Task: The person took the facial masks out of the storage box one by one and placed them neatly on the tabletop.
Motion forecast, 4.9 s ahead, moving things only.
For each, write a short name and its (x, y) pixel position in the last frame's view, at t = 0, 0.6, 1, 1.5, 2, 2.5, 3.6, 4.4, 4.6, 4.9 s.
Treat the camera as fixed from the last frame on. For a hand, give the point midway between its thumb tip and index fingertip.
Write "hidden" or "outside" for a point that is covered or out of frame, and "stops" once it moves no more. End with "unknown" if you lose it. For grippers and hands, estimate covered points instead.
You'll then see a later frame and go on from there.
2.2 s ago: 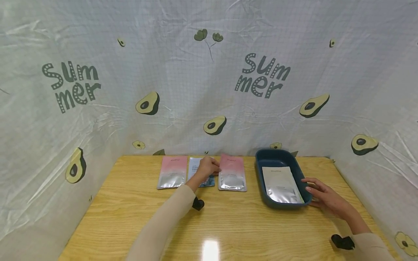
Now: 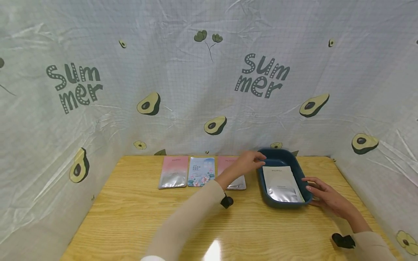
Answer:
cream and silver facial mask packet: (282, 184) (282, 184) (282, 184) (283, 185) (284, 185) (284, 185) (288, 180) (278, 171) (272, 171) (257, 171)
left hand: (263, 161) (280, 166) (282, 169) (275, 166) (276, 167) (272, 169) (278, 174) (265, 166) (258, 167) (244, 167)

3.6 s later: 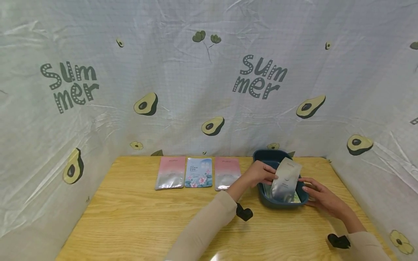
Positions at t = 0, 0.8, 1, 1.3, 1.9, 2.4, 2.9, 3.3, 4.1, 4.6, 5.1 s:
cream and silver facial mask packet: (285, 181) (276, 172) (269, 172) (255, 172) (226, 173) (198, 182) (168, 204) (161, 216) stops
left hand: (275, 175) (262, 167) (255, 168) (241, 167) (211, 171) (181, 180) (154, 199) (145, 212) (146, 212) (147, 211) (186, 192)

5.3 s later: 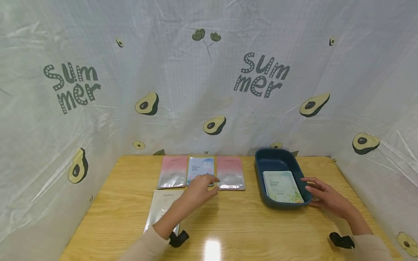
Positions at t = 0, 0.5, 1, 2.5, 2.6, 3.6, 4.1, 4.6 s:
left hand: (217, 185) (265, 173) (283, 176) (276, 167) (274, 167) (275, 172) (278, 171) (279, 172)

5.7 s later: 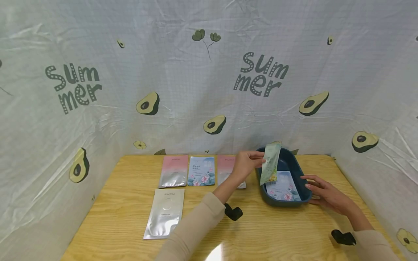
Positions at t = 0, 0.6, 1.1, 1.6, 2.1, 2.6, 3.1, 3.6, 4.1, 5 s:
green facial mask packet: (270, 163) (271, 164) (269, 164) (259, 166) (249, 168) (237, 174) (222, 183) (209, 195) (207, 206) (200, 210)
left hand: (263, 157) (262, 156) (258, 157) (249, 158) (238, 160) (225, 167) (211, 176) (196, 186) (192, 194) (185, 198)

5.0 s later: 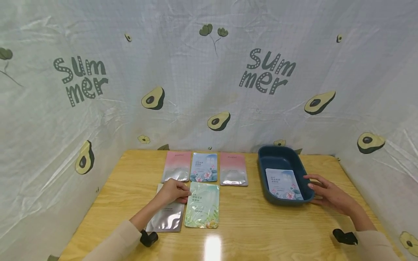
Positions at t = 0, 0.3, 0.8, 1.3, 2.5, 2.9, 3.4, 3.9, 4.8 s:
left hand: (188, 193) (187, 196) (186, 196) (186, 195) (201, 181) (229, 176) (262, 169) (283, 164) unknown

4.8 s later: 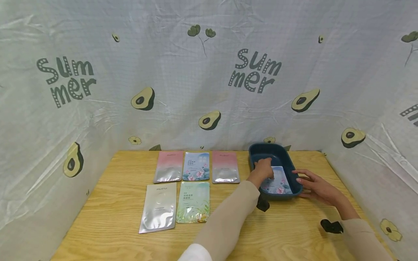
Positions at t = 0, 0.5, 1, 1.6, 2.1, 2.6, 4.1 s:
blue floral facial mask packet: (275, 181) (276, 181) (277, 180) (278, 179) (278, 174) (278, 172) (246, 161)

